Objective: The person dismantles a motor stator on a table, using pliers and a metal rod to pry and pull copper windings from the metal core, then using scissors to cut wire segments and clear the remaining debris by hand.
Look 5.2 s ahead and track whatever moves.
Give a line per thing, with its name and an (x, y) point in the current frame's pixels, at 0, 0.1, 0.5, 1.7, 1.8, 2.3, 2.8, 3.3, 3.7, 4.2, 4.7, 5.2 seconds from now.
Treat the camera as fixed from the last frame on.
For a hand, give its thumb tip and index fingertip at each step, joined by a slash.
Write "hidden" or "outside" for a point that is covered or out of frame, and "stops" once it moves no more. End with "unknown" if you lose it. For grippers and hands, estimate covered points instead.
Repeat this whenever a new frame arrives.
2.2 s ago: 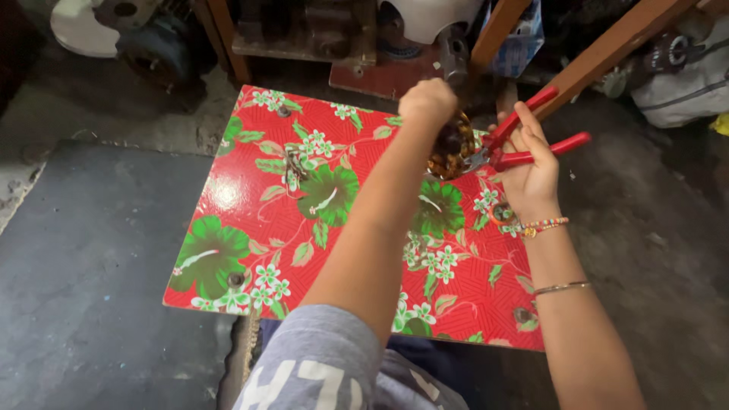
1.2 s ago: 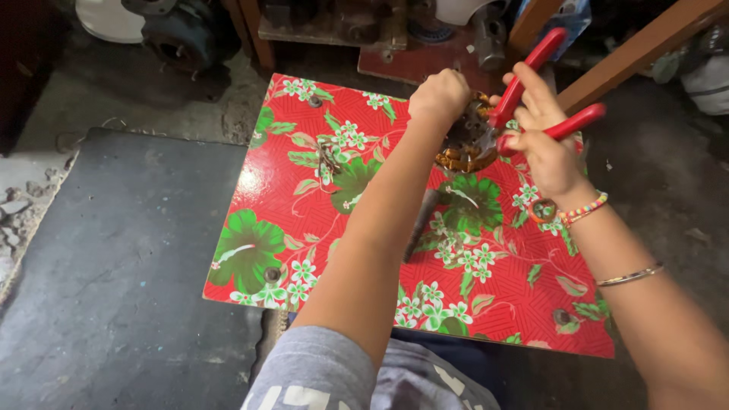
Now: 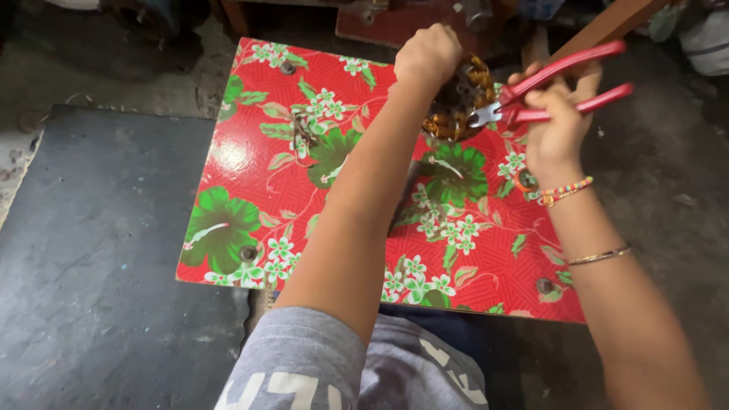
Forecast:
round motor stator with copper windings: (458, 100) (457, 94) (449, 92) (452, 98) (447, 96) (439, 97) (444, 102) (427, 95) (427, 106) (462, 108) (459, 104) (452, 104)
red-handled cutting pliers: (535, 100) (534, 91) (517, 87) (461, 163) (484, 150) (514, 90) (456, 65) (459, 89) (455, 66) (483, 58) (473, 54) (466, 54)
left hand: (448, 27)/(443, 45) (441, 22)/(437, 43) (429, 23)/(424, 44) (435, 30)/(428, 47) (428, 25)/(422, 46) (412, 29)/(406, 49) (417, 33)/(416, 54) (392, 36)/(393, 55) (406, 33)/(404, 54) (459, 27)/(449, 51) (460, 35)/(440, 46) (458, 29)/(431, 46)
right hand: (538, 99)/(576, 49) (548, 79)/(572, 30) (579, 49)/(570, 33) (437, 179)/(453, 163) (455, 157)/(476, 145) (621, 36)/(571, 71) (443, 24)/(449, 53) (452, 145)/(454, 106) outside/(470, 12) outside/(474, 3) outside/(465, 2) outside/(456, 1)

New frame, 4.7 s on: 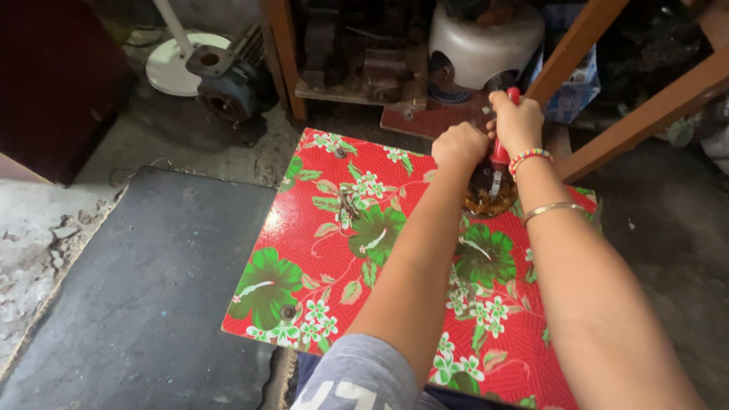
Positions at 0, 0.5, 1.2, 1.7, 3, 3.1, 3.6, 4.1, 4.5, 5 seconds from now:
round motor stator with copper windings: (489, 188) (483, 188) (443, 192) (442, 194) (450, 200) (449, 202) (447, 199) (444, 210) (454, 202) (481, 190)
red-handled cutting pliers: (501, 148) (495, 148) (444, 154) (444, 155) (458, 161) (455, 158) (455, 156) (455, 165) (466, 160) (533, 140)
left hand: (490, 132)/(472, 139) (488, 128)/(464, 139) (430, 143)/(423, 152) (432, 150)/(429, 168) (441, 161)/(442, 160) (442, 159)/(443, 157) (440, 161)/(441, 160) (438, 158)/(435, 160) (439, 151)/(436, 170) (458, 173)/(455, 172)
right hand: (494, 92)/(494, 108) (486, 92)/(486, 108) (430, 103)/(446, 112) (438, 106)/(440, 116) (455, 126)/(465, 110) (454, 123)/(465, 105) (448, 124)/(462, 108) (452, 122)/(450, 132) (470, 114)/(463, 129) (561, 105)/(553, 106)

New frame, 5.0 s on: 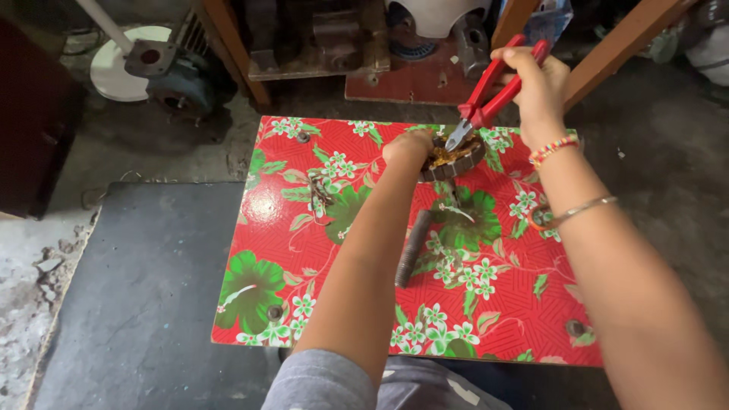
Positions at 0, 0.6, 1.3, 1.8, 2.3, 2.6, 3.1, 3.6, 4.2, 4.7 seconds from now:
round motor stator with copper windings: (451, 154) (469, 154) (458, 146) (464, 147) (460, 148) (467, 144) (471, 140) (467, 143) stops
red-handled cutting pliers: (490, 97) (511, 103) (495, 113) (510, 136) (516, 158) (518, 161) (520, 158) (520, 150) (516, 153) (517, 126)
left hand: (425, 140)/(423, 139) (447, 130)/(440, 128) (498, 152)/(424, 128) (440, 167)/(459, 98) (448, 125)/(454, 110) (460, 113)/(455, 120) (466, 108)/(450, 109) (463, 111)/(447, 113) (463, 110)/(445, 111) (459, 111)/(449, 116)
right hand: (513, 53)/(506, 55) (534, 99)/(513, 45) (510, 123)/(492, 81) (536, 134)/(532, 90) (550, 166)/(566, 125) (555, 172)/(569, 131) (560, 160)/(566, 134) (562, 134)/(557, 130) (555, 147)/(541, 136) (570, 89)/(557, 108)

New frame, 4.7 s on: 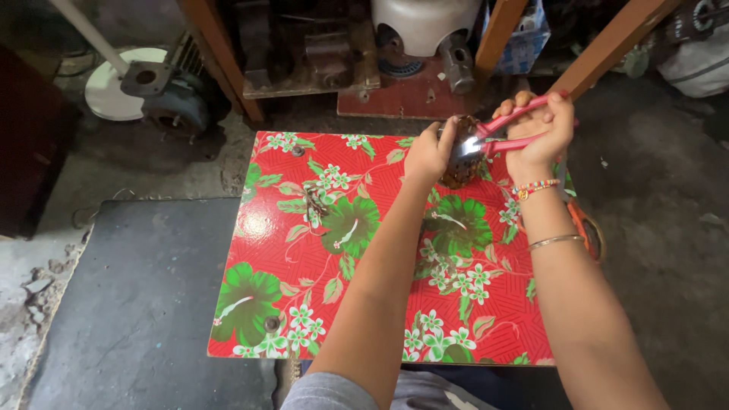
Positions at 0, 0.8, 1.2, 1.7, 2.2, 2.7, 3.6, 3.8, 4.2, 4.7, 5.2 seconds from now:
red-handled cutting pliers: (510, 131) (502, 163) (501, 164) (504, 167) (503, 165) (504, 166) (502, 165) (502, 164) (507, 167) (503, 170) (496, 178)
left hand: (453, 119)/(443, 125) (453, 121)/(437, 123) (454, 121)/(435, 123) (455, 123)/(439, 125) (452, 120)/(439, 128) (453, 122)/(441, 130) (452, 123)/(437, 129) (452, 123)/(439, 128) (454, 127)/(443, 127) (448, 129)/(446, 137) (424, 146)/(428, 142)
right hand: (559, 95)/(548, 113) (535, 162)/(519, 164) (529, 164)/(517, 160) (542, 165)/(528, 156) (538, 163)/(529, 151) (533, 165)/(522, 154) (532, 161)/(520, 154) (535, 162)/(521, 153) (539, 162)/(523, 151) (534, 163)/(519, 154) (533, 160)/(522, 152)

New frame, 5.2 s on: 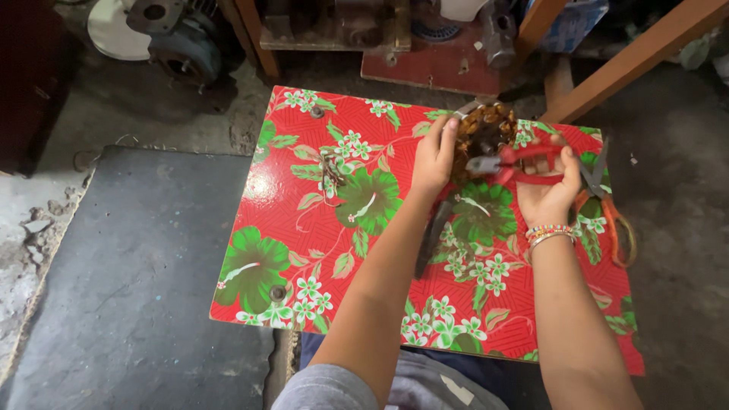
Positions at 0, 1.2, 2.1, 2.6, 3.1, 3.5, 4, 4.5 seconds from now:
round motor stator with copper windings: (483, 139) (488, 140) (454, 148) (447, 149) (445, 147) stops
red-handled cutting pliers: (524, 165) (509, 190) stops
left hand: (453, 122)/(457, 117) (505, 104)/(467, 118) (438, 142)/(441, 131) (421, 142)/(429, 124) (418, 140)/(416, 134) stops
right hand: (570, 149)/(558, 140) (554, 154)/(546, 144) (558, 153)/(552, 143) (558, 157)/(552, 144) (555, 154)/(549, 143) stops

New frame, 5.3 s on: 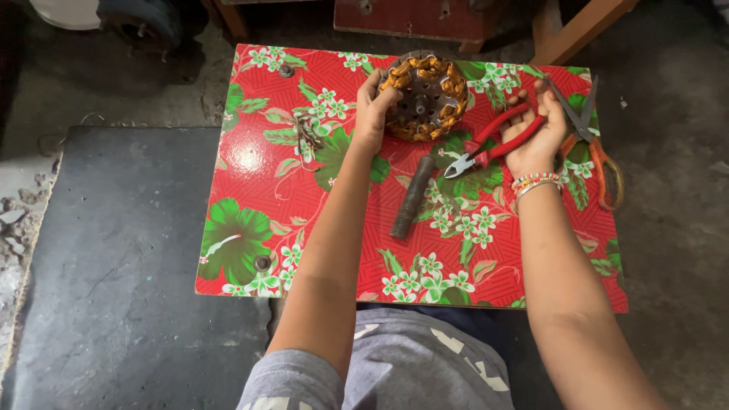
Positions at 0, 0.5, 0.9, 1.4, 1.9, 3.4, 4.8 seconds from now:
red-handled cutting pliers: (494, 140) (511, 122) (518, 154) (497, 135) (498, 138) (450, 199) (370, 192)
right hand: (550, 94)/(538, 85) (551, 50)/(560, 40) (451, 107)/(453, 104) (427, 146)/(425, 143) (428, 147)/(426, 147) (407, 194)/(403, 194) (331, 178)/(343, 178)

